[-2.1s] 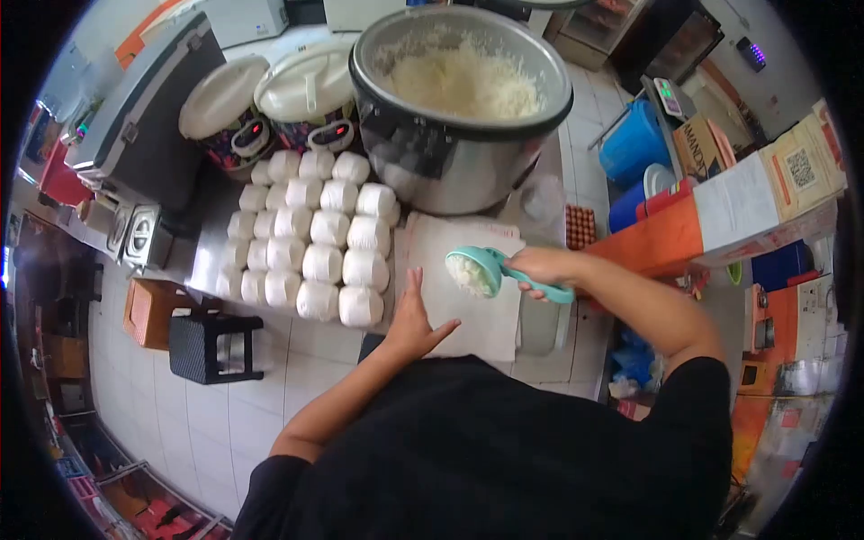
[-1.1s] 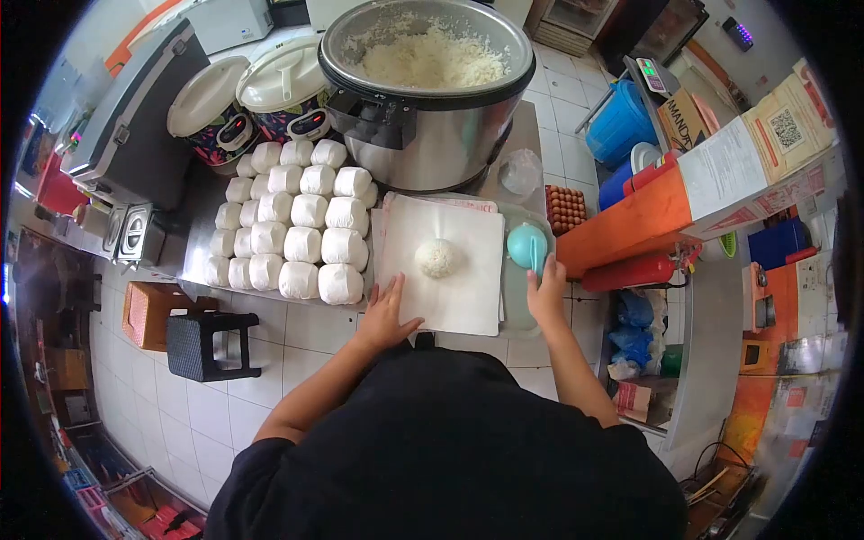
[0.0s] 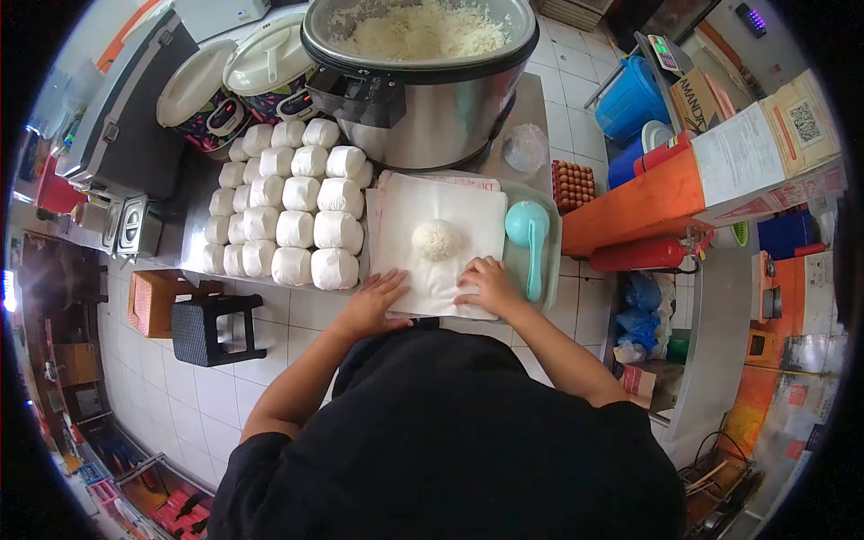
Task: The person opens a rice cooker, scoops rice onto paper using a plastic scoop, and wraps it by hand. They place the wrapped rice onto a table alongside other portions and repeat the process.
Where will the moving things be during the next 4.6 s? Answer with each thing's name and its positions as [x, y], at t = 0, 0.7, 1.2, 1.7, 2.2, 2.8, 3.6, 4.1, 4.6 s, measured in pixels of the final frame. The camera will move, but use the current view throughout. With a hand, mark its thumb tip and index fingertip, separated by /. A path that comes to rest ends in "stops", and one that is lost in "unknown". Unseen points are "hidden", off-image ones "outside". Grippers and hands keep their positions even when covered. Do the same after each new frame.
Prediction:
rice portion in white paper: [436, 243] [435, 243] [435, 239] [436, 228] [437, 251] [432, 263] [438, 268] [427, 266] [242, 233]
left hand: [409, 325]/[407, 286] [407, 308]/[408, 287] [401, 292]/[405, 285] [407, 225]/[399, 227] [419, 222]/[420, 202] [410, 288]/[412, 286] [412, 277]/[411, 276] [415, 279]/[422, 258] [280, 261]/[271, 246]
right hand: [457, 304]/[462, 286] [457, 287]/[460, 282] [452, 294]/[458, 284] [462, 230]/[469, 242] [458, 234]/[463, 216] [462, 285]/[458, 278] [458, 268]/[459, 266] [448, 253]/[444, 252] [243, 258]/[262, 231]

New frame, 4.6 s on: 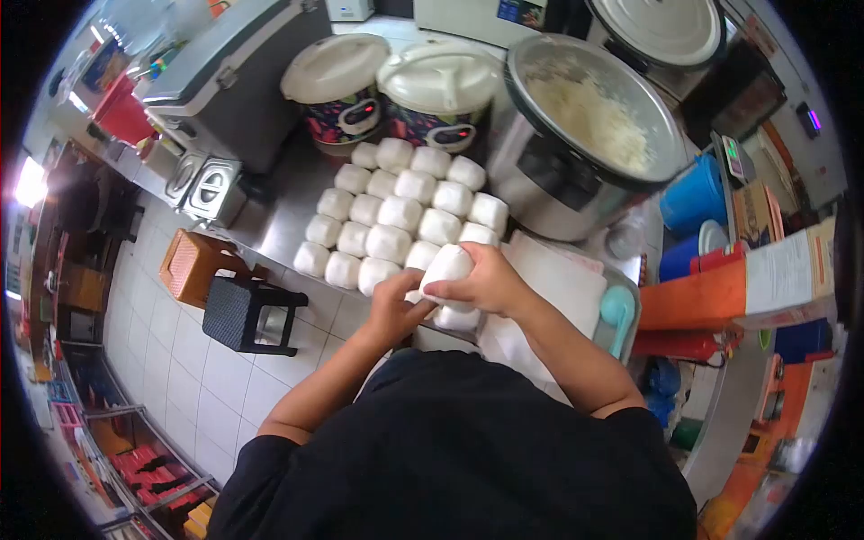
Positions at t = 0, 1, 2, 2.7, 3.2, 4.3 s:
teal plastic rice scoop: [618, 309] [618, 309] [689, 163] [549, 165] [568, 152] [569, 165]
rice portion in white paper: [447, 271] [385, 180] hidden [379, 179] stops
left hand: [434, 298]/[428, 280] [378, 175]/[373, 163] [475, 188]/[454, 131] [566, 164]/[503, 95] [566, 162]/[490, 99] [566, 164]/[498, 95]
right hand: [429, 293]/[440, 267] [388, 173]/[395, 153] [695, 175]/[702, 152] [575, 166]/[579, 172] [597, 148]/[596, 155] [600, 170]/[606, 176]

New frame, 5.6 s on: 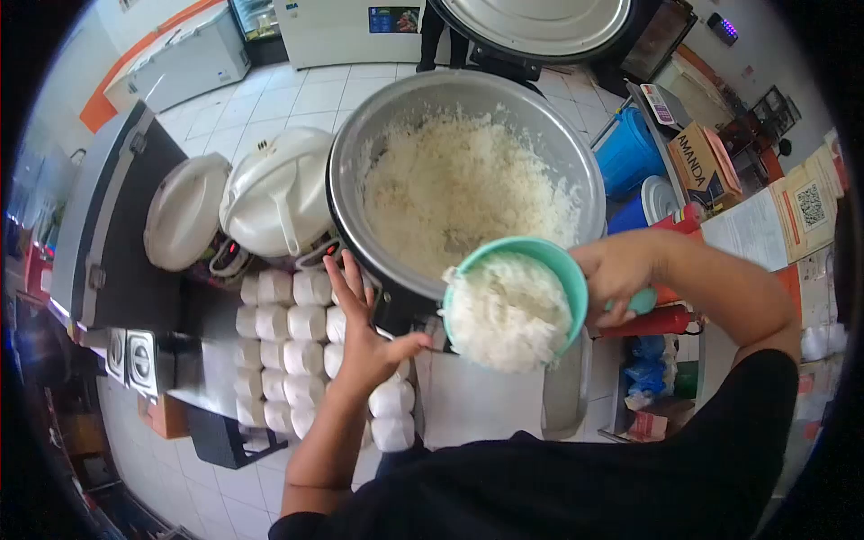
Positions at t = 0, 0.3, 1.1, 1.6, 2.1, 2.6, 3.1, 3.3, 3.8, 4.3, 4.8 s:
teal plastic rice scoop: [524, 297] [512, 399] [545, 375] [566, 366] stops
rice portion in white paper: [483, 402] [483, 402] [483, 402] [488, 401] [492, 406] [487, 391] [488, 407] [488, 415] stops
left hand: [432, 345]/[326, 261] [470, 450]/[407, 394] [473, 454]/[452, 423] [467, 462]/[458, 435] [466, 440]/[464, 430] [459, 392]/[446, 389] [465, 408]/[464, 384] [458, 387]/[458, 373] [467, 439]/[469, 437] [461, 414]/[451, 408] [468, 423]/[464, 414]
right hand: [563, 323]/[563, 331] [535, 399]/[539, 407] [549, 400]/[560, 379] [510, 435]/[514, 422] [517, 426]/[518, 416] [508, 379]/[510, 378] [499, 385]/[501, 360] [507, 391]/[506, 376] [511, 426]/[506, 422] [503, 392]/[503, 384] [502, 403]/[506, 400]

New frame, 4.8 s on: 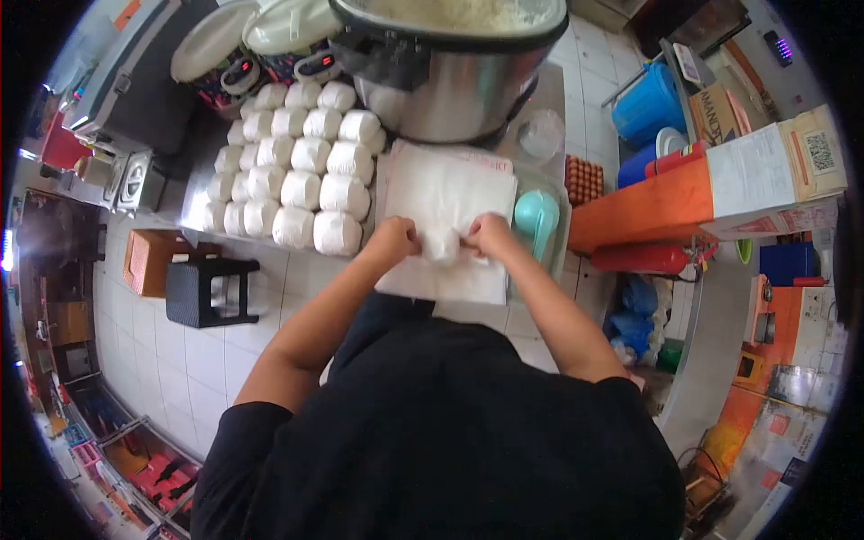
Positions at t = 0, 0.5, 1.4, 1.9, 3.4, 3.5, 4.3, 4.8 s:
teal plastic rice scoop: [537, 216] [537, 216] [537, 216] [537, 216] [449, 2] [451, 18] [411, 35] [418, 22]
rice portion in white paper: [440, 244] [434, 234] [233, 158] [245, 158] stops
left hand: [419, 250]/[417, 241] [424, 252]/[428, 238] [207, 161]/[202, 130] [236, 156]/[234, 145] [377, 42]/outside [382, 43]/outside [376, 45]/[315, 7] [375, 43]/[315, 9]
right hand: [461, 240]/[466, 241] [437, 221]/[443, 221] [199, 181]/[226, 152] [247, 137]/[243, 111] outside [483, 10]/[484, 12] [438, 38]/[460, 48] [453, 15]/[453, 20]

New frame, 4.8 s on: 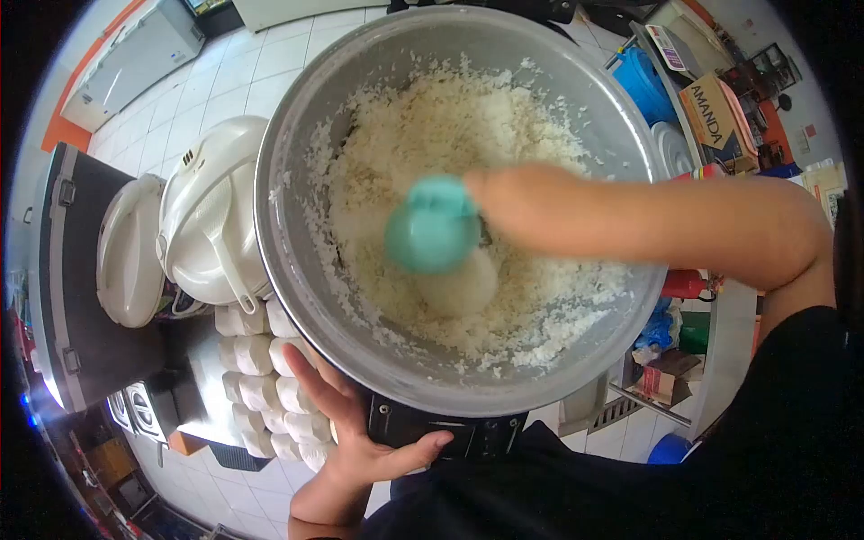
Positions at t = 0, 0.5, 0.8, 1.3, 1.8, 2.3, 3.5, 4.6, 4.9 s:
teal plastic rice scoop: [435, 227] [443, 275] [427, 307] [511, 328] [544, 410] [497, 391] [586, 370] stops
rice portion in white paper: [496, 418] [496, 418] [496, 418] [496, 418] [496, 418] [496, 418] [514, 424] [511, 431] [508, 433]
left hand: [446, 433]/[275, 344] [444, 432]/[279, 343] [444, 430]/[279, 341] [447, 433]/[275, 344] [503, 474]/[443, 454] [502, 441]/[465, 418] [488, 459]/[487, 437] [475, 423]/[460, 415] [476, 404]/[475, 392]
right hand: [498, 215]/[492, 213] [501, 274]/[518, 277] [495, 318]/[519, 315] [586, 363]/[614, 358] [570, 415]/[570, 426] [522, 411]/[524, 392] [525, 413]/[525, 406] [526, 398]/[536, 385] [526, 395]/[525, 381]

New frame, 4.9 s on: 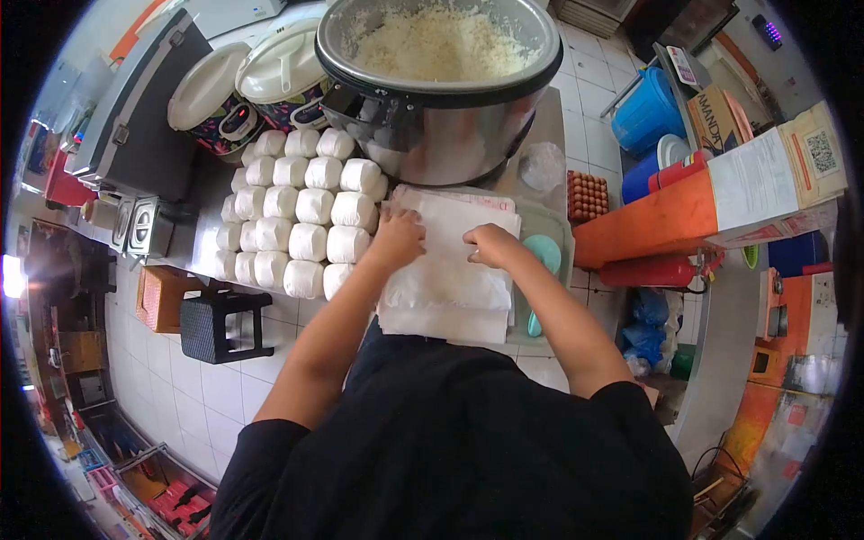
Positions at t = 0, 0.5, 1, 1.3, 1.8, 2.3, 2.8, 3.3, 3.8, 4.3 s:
rice portion in white paper: [444, 279] [444, 285] [442, 281] [443, 282] [446, 286] [444, 286] [418, 284] [254, 287] [246, 235] [248, 232]
left hand: [422, 247]/[422, 230] [418, 305]/[416, 302] [416, 302]/[419, 298] [422, 281]/[417, 273] [425, 297]/[422, 293] [433, 298]/[436, 286] [411, 311]/[408, 289] [229, 292]/[209, 282] [234, 243]/[230, 227] [242, 237]/[236, 221]
right hand: [474, 264]/[475, 249] [469, 306]/[468, 300] [471, 297]/[466, 291] [464, 279]/[468, 267] [468, 289]/[469, 288] [466, 285]/[463, 281] [392, 282]/[409, 280] [218, 302]/[236, 286] [231, 227]/[238, 207] [522, 255]/[550, 236]

